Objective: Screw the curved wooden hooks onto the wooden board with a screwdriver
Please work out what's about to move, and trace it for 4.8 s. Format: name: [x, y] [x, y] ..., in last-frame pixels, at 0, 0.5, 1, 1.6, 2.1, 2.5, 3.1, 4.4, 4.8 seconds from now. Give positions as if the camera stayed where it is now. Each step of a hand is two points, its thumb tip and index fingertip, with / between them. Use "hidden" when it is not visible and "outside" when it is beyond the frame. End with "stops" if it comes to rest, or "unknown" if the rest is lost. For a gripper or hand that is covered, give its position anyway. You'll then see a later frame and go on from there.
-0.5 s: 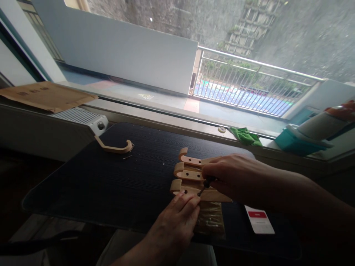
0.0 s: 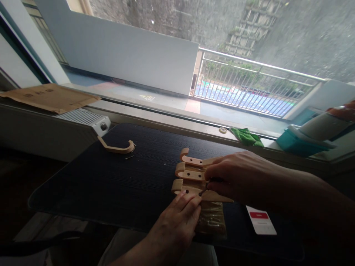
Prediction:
black-handled screwdriver: [207, 186] [213, 186] [216, 203] [215, 206] [220, 197] [217, 194] [212, 189] [209, 185] [206, 187]
right hand: [213, 183]/[221, 192] [220, 185]/[223, 193] [229, 217]/[216, 199] [228, 220]/[217, 201] [235, 213]/[217, 197] unknown

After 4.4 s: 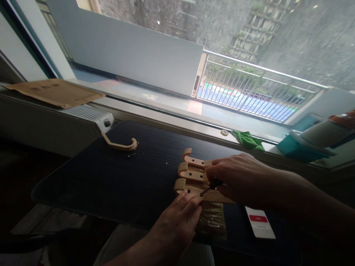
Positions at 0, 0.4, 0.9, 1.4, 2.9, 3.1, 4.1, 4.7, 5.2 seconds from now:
black-handled screwdriver: [212, 185] [209, 187] [210, 185] [209, 185] [210, 184] [209, 185] [221, 189] [217, 176] [209, 178]
right hand: [220, 185]/[217, 187] [213, 184]/[218, 189] [216, 186]/[217, 188] [217, 183]/[217, 188] [217, 181]/[218, 186] [216, 182]/[218, 186] [227, 185]/[229, 192] [213, 174]/[214, 170] [209, 171]/[211, 170]

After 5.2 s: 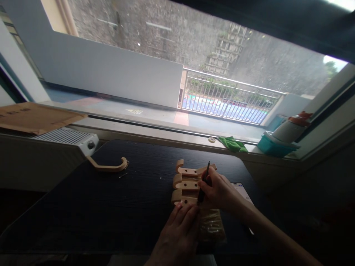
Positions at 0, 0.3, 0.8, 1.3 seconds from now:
black-handled screwdriver: [204, 185] [202, 185] [202, 184] [216, 219]
right hand: [203, 178]/[204, 177] [201, 179]/[202, 177] [202, 178]/[203, 176] [219, 225]/[212, 209]

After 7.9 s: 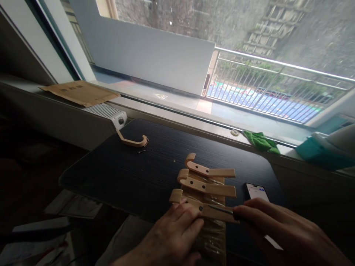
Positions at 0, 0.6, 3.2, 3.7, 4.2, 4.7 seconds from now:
black-handled screwdriver: [233, 214] [215, 206] [211, 192] [213, 192] [211, 191] [213, 189]
left hand: [198, 251]/[209, 227] [198, 247]/[205, 222] [194, 228]/[210, 210] [199, 230]/[211, 215] [200, 230]/[215, 223] [205, 232]/[214, 222]
right hand: [247, 226]/[230, 219] [227, 221]/[216, 214] [220, 187]/[221, 194] [220, 186]/[222, 193] [219, 187]/[217, 195] [222, 188]/[220, 193]

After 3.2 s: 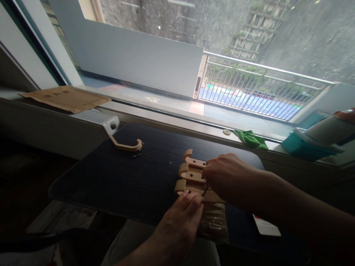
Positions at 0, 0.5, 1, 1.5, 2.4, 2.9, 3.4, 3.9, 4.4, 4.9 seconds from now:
left hand: [193, 225]/[208, 206] [198, 226]/[209, 211] [199, 226]/[213, 217] [203, 227]/[211, 217] [202, 225]/[211, 217] [202, 226]/[212, 216] [200, 224]/[211, 216] [202, 231]/[211, 217] [199, 229]/[211, 217] [199, 230]/[212, 217]
right hand: [215, 183]/[216, 189] [215, 182]/[217, 187] [214, 182]/[213, 189] [217, 183]/[215, 188] [219, 181]/[218, 188] [216, 187]/[215, 195] [215, 184]/[216, 190] [217, 184]/[221, 189] [215, 183]/[216, 190] [210, 186]/[210, 193]

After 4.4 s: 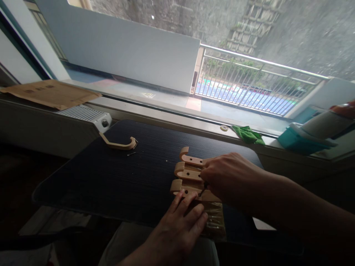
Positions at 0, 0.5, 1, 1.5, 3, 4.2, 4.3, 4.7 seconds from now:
right hand: [212, 182]/[213, 190] [207, 187]/[207, 193] [215, 186]/[218, 190] [219, 187]/[224, 193] [213, 182]/[220, 190] [218, 179]/[216, 186] [217, 179]/[217, 185] [221, 181]/[220, 185]

